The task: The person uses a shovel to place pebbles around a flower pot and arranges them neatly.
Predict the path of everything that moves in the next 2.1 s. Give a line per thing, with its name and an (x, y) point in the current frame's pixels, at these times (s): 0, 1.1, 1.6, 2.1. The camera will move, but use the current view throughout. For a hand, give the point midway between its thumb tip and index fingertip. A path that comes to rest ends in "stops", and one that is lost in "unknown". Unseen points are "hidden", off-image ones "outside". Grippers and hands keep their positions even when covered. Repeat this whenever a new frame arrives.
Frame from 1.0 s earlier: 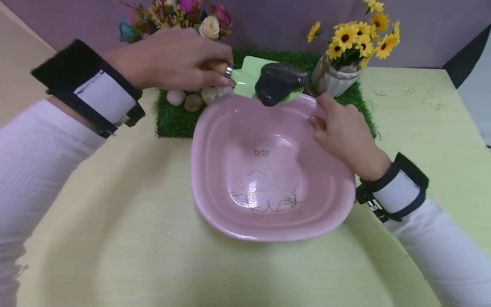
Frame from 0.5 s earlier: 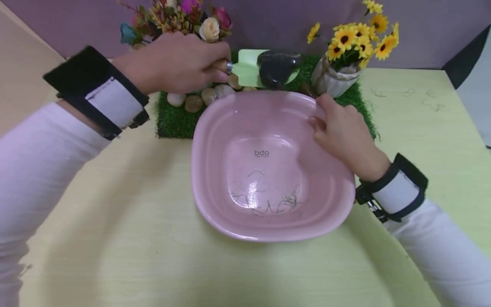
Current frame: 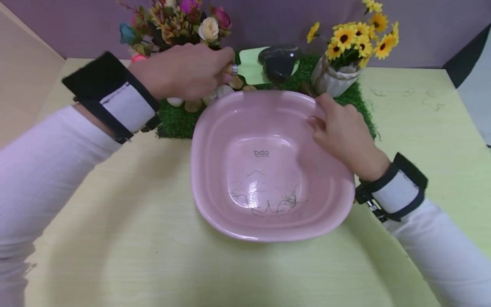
small green shovel: (249, 67) (236, 77) (228, 83) (224, 87)
black pebbles: (278, 63) (259, 72) (251, 79) (246, 83)
left hand: (232, 78) (221, 87) (212, 97) (207, 103)

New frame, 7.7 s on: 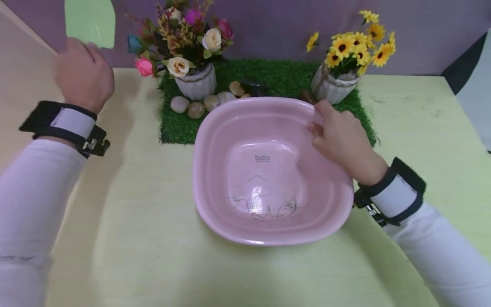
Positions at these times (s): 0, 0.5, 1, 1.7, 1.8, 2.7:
small green shovel: (90, 31) (118, 73) (114, 91) (121, 94) stops
left hand: (93, 49) (115, 98) (111, 114) (119, 114) (119, 113) (119, 117)

